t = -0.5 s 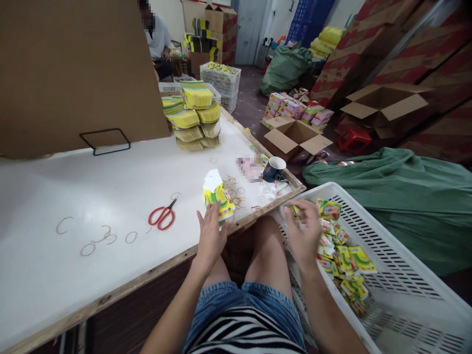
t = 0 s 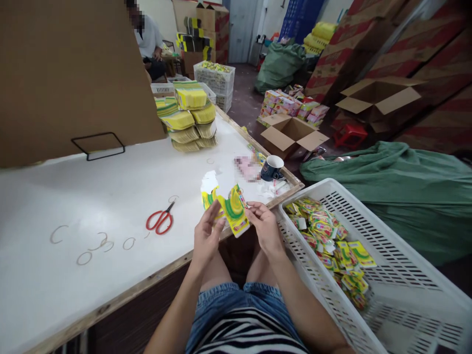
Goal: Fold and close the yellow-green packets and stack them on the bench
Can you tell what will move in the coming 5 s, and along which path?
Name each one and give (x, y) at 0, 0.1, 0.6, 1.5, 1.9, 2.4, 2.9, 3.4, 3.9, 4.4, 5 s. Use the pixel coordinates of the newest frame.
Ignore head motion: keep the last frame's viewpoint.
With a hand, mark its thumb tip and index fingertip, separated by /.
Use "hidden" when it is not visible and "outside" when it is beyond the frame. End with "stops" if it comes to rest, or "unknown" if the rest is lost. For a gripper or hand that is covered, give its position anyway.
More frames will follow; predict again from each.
yellow-green packet: (235, 210) (235, 222) (236, 224) (248, 242) (246, 241) (245, 239) hidden hidden hidden hidden hidden
yellow-green packet: (210, 196) (210, 196) (210, 196) (210, 196) (210, 196) (210, 196) (219, 203) (220, 202) (223, 228) (234, 239) (232, 234)
left hand: (225, 220)/(222, 204) (228, 224)/(234, 210) (236, 224)/(233, 216) (246, 240)/(240, 218) (246, 237)/(243, 218) (247, 236)/(241, 216) (234, 222)/(225, 203) (224, 220)/(217, 203) (220, 230)/(232, 219) unknown
right hand: (244, 211)/(244, 207) (245, 220)/(246, 214) (245, 229)/(246, 233) (260, 219)/(252, 215) (247, 229)/(245, 217) (249, 228)/(246, 214) (279, 210)/(283, 201) (235, 208)/(237, 210) (239, 232)/(243, 228) (246, 230)/(247, 228) (242, 233)/(241, 234)

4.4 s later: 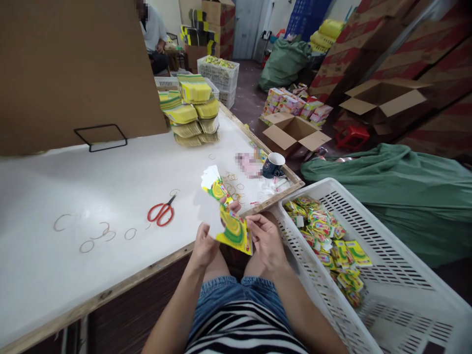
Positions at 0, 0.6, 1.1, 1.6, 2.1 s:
yellow-green packet: (234, 229) (232, 225) (242, 231) (248, 233) (248, 233)
right hand: (245, 222)/(246, 221) (241, 225)/(240, 226) (248, 222)/(247, 206) (258, 214)/(252, 207) (249, 226)/(246, 211)

